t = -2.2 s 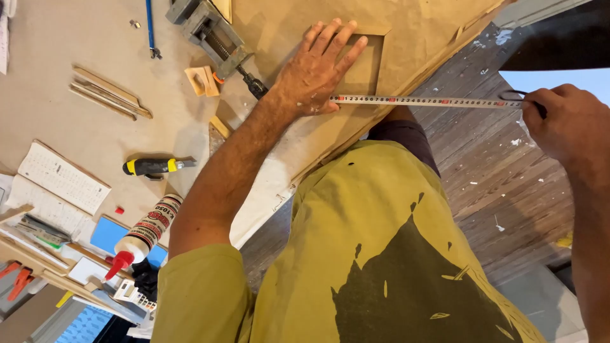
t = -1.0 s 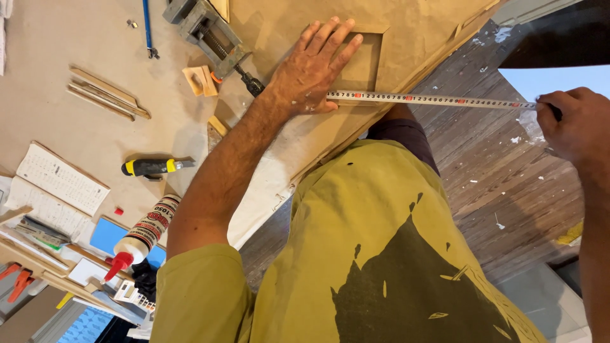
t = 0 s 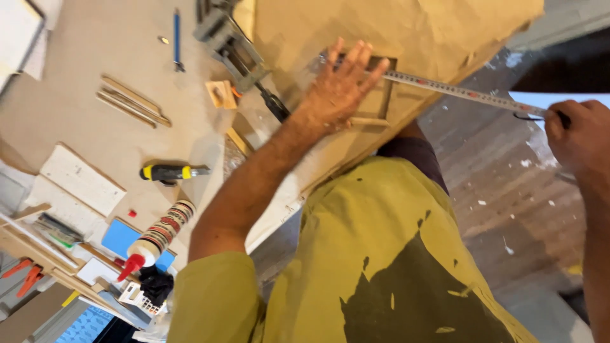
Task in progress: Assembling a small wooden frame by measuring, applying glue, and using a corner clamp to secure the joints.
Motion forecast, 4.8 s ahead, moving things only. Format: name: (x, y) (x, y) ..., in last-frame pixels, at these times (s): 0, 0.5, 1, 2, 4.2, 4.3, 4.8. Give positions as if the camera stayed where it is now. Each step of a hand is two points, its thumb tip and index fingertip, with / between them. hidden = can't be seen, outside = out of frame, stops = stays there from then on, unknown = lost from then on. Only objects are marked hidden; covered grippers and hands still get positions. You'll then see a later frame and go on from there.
tape measure: (467, 93) (470, 74) (483, 76) (485, 67) hidden hidden hidden
left hand: (355, 124)/(387, 60) (350, 120)/(386, 57) (350, 126)/(386, 57) (349, 125)/(390, 57) (343, 131)/(333, 130) (341, 122)/(327, 118) (337, 101)/(321, 90)
right hand: (553, 113)/(548, 112) (570, 86)/(569, 87) (580, 84)/(578, 80) (586, 69)/(591, 65) outside outside (401, 87)/(406, 69)

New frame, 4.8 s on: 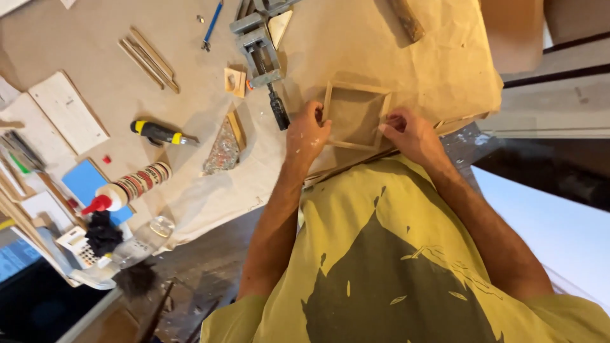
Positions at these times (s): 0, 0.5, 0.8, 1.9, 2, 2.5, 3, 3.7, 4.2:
small square wooden frame: (356, 115) (340, 118) (338, 120) (330, 131) (329, 130) (331, 130) (329, 132) (279, 130) (289, 141)
left hand: (330, 123)/(320, 110) (305, 128)/(303, 120) (305, 135)/(302, 129) (303, 153)/(300, 148) (303, 151)/(300, 147) (303, 151)/(300, 146) (300, 150)/(297, 144) (251, 152)/(248, 146) (265, 163)/(262, 158)
right hand: (382, 130)/(390, 117) (374, 120)/(378, 103) (372, 119)/(373, 101) (360, 125)/(359, 107) (360, 124)/(359, 106) (359, 123)/(359, 106) (361, 119)/(356, 112) (315, 122)/(302, 112) (305, 124)/(298, 112)

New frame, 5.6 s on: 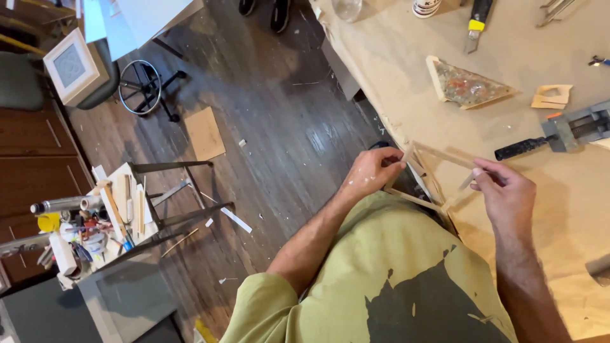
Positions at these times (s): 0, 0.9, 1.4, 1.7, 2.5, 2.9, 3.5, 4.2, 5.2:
small square wooden frame: (434, 178) (473, 168) (473, 144) (463, 115) (514, 112) (554, 169) (561, 173) (516, 198) (509, 184)
gray metal corner clamp with black handles: (583, 126) (583, 126) (583, 126) (583, 126) (547, 182) (530, 204) stops
left hand: (403, 162)/(404, 161) (484, 223)/(532, 187) (475, 188)/(516, 171) (465, 162)/(501, 141) (487, 153)/(531, 150) (506, 201)/(545, 214) (521, 196)/(548, 212) (528, 182)/(556, 201) (551, 189)/(557, 188)
right hand: (475, 170)/(477, 158) (504, 193)/(516, 190) (501, 185)/(519, 181) (505, 167)/(522, 164) (459, 217)/(468, 219) (441, 226)/(448, 227) (451, 230)/(454, 231) (526, 236)/(545, 234) (510, 214)/(518, 214)

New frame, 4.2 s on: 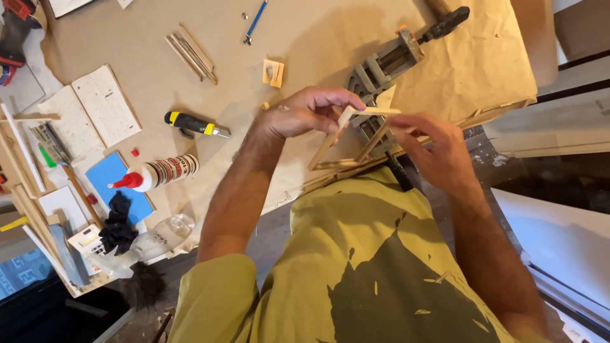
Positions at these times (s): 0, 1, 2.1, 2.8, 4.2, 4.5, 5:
small square wooden frame: (354, 139) (344, 131) (336, 111) (343, 84) (347, 75) (344, 75) (342, 76)
left hand: (338, 130)/(358, 105) (349, 104)/(348, 98) (370, 101)/(357, 80) (386, 102)/(385, 83) (381, 105)/(382, 95) (381, 101)/(381, 94) (378, 95)/(376, 92)
right hand: (392, 134)/(390, 117) (375, 126)/(376, 117) (362, 127)/(366, 113) (365, 119)/(375, 108) (451, 56)/(439, 42) (456, 48)/(451, 39) (421, 70)/(417, 32)

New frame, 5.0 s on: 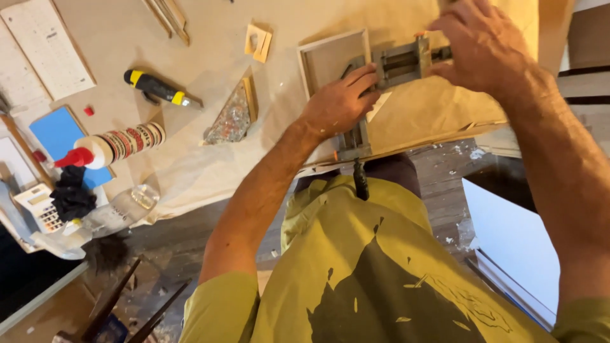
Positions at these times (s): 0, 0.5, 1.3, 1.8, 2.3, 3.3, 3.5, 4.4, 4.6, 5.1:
gray metal corner clamp with black handles: (374, 84) (373, 84) (372, 83) (367, 86) (362, 93) stops
left hand: (373, 97)/(370, 93) (371, 97)/(373, 97) (373, 102)/(365, 89) (353, 118)/(376, 96) (327, 127)/(377, 96) (327, 120)/(372, 95) (327, 121)/(372, 95) (326, 126)/(372, 105) stops
right hand: (424, 76)/(429, 29) (390, 87)/(378, 47) (383, 91)/(398, 36) (359, 192)/(365, 175) (370, 187)/(376, 175) (379, 174)/(367, 183) (366, 179)/(369, 177) (363, 175)/(361, 173) (363, 176)/(361, 172) (372, 169)/(347, 176)

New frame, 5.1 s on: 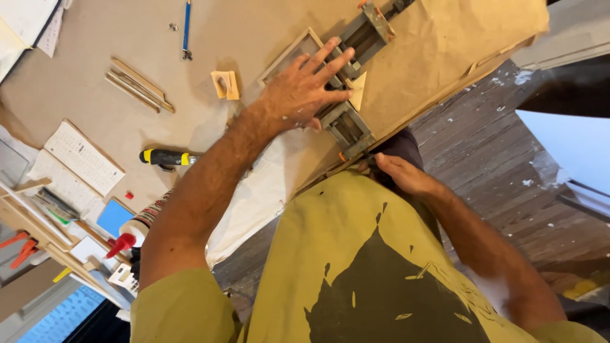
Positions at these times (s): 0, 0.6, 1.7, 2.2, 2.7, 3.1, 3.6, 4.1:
small square wooden frame: (305, 72) (308, 87) (316, 91) (313, 92) (309, 93) (305, 93) (323, 84) (338, 93)
gray metal corner clamp with black handles: (344, 82) (340, 82) (344, 88) (356, 85) (350, 88) (344, 94) (352, 105) (361, 116)
left hand: (314, 129)/(349, 92) (323, 52)/(320, 40) (315, 46)/(326, 47) unknown
right hand: (379, 155)/(359, 170) outside (424, 3)/outside outside (433, 15)/outside (428, 26)/(432, 14) (446, 72)/(456, 62) (462, 93)/(467, 107)

